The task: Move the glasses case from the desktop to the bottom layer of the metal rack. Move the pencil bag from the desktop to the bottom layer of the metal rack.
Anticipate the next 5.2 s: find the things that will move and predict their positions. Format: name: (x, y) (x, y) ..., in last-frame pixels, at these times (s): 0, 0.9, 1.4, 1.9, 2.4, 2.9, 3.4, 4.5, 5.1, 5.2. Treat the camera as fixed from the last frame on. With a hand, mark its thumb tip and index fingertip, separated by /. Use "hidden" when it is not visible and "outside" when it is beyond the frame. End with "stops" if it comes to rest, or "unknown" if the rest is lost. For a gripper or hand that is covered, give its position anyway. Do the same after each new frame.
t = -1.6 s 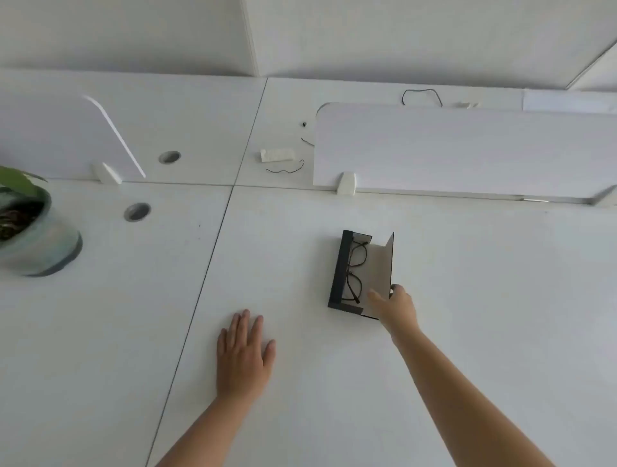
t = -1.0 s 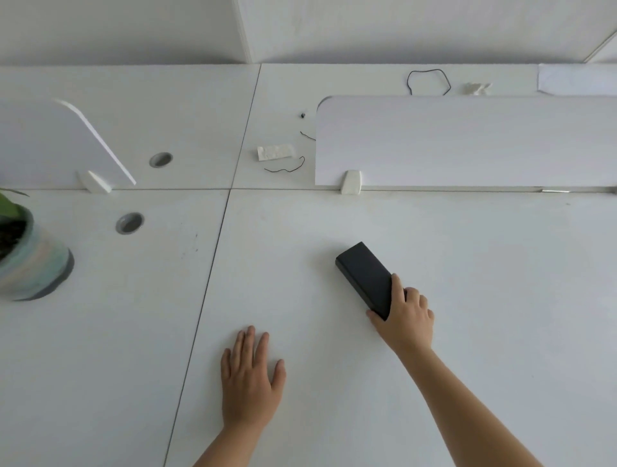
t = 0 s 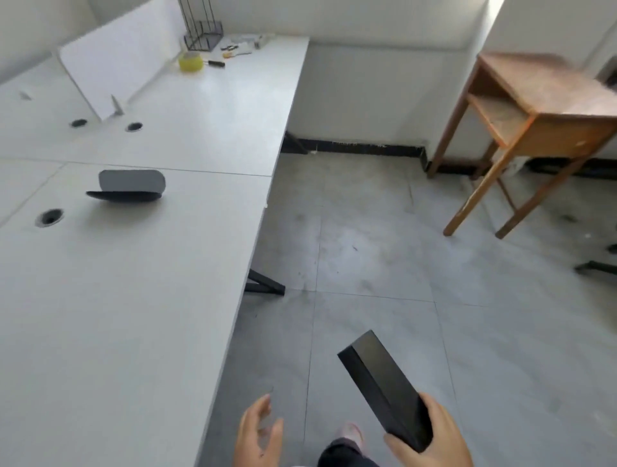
black rectangular glasses case: (388, 390) hidden hidden hidden (271, 42) (202, 43) (197, 62) (197, 50) hidden hidden

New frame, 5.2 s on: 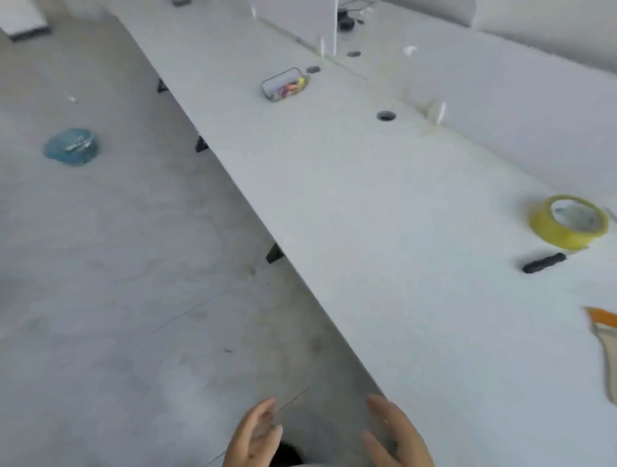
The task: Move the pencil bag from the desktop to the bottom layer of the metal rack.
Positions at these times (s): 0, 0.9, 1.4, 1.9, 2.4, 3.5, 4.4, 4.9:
left hand: (287, 431)/(291, 410) (164, 174)/(162, 161) (192, 101)/(195, 92) (232, 78)/(234, 86) (230, 89)/(234, 94) unknown
right hand: (347, 451)/(355, 404) (215, 161)/(214, 148) (230, 113)/(230, 100) (259, 78)/(285, 79) (262, 85)/(289, 82) unknown

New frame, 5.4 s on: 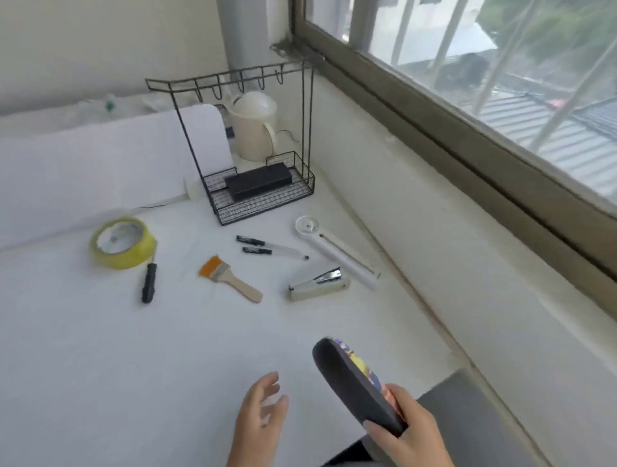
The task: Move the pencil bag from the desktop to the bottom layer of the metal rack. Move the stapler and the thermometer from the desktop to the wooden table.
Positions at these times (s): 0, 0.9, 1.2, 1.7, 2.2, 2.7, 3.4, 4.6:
cartoon-printed pencil case: hidden (280, 184) (267, 167) stops
grey stapler: (319, 284) (319, 284) (319, 284) (319, 284) (319, 284) (319, 284) (319, 284) (270, 373)
white thermometer: (336, 250) (336, 250) (336, 250) (336, 250) (336, 250) (336, 250) (336, 250) (359, 357)

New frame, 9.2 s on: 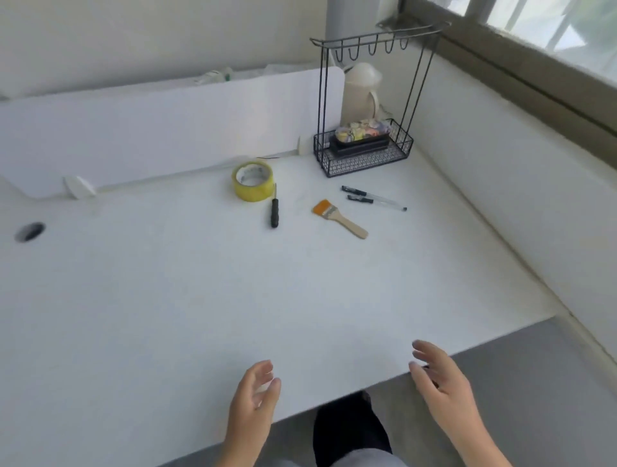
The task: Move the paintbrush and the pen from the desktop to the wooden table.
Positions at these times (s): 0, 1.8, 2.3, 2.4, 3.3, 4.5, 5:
paintbrush with orange bristles: (338, 218) (387, 356) outside hidden hidden hidden hidden
pair of black-capped pens: (369, 197) (497, 448) hidden hidden hidden hidden hidden
left hand: (277, 379)/(279, 366) (387, 382)/(397, 397) outside unknown
right hand: (407, 367)/(406, 347) (471, 456)/(476, 451) unknown

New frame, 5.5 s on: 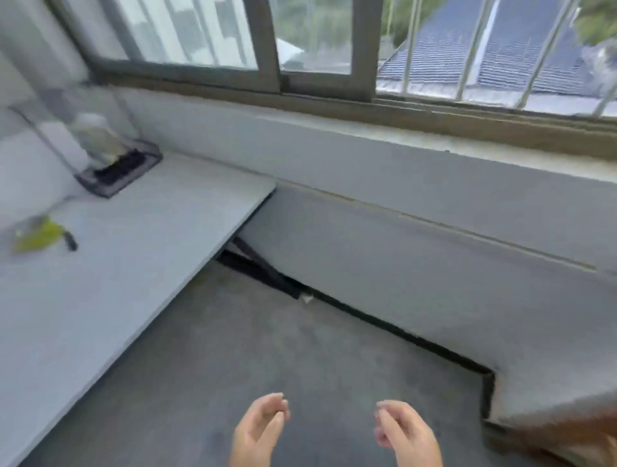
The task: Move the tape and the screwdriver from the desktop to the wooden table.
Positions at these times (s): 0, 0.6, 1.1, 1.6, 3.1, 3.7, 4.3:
yellow tape roll: (39, 234) (39, 234) (39, 234) (39, 234) (94, 300) outside outside
black-handled screwdriver: (69, 240) (69, 240) (69, 240) (62, 244) (138, 296) outside outside
left hand: (275, 418)/(286, 409) (120, 329)/(115, 322) (75, 251)/(75, 250) (10, 240)/(2, 249) (66, 301)/(70, 298) (326, 452)/outside outside
right hand: (374, 425)/(372, 428) (173, 314)/(162, 308) (128, 230)/(119, 225) (47, 236)/(54, 236) (120, 297)/(110, 300) outside outside

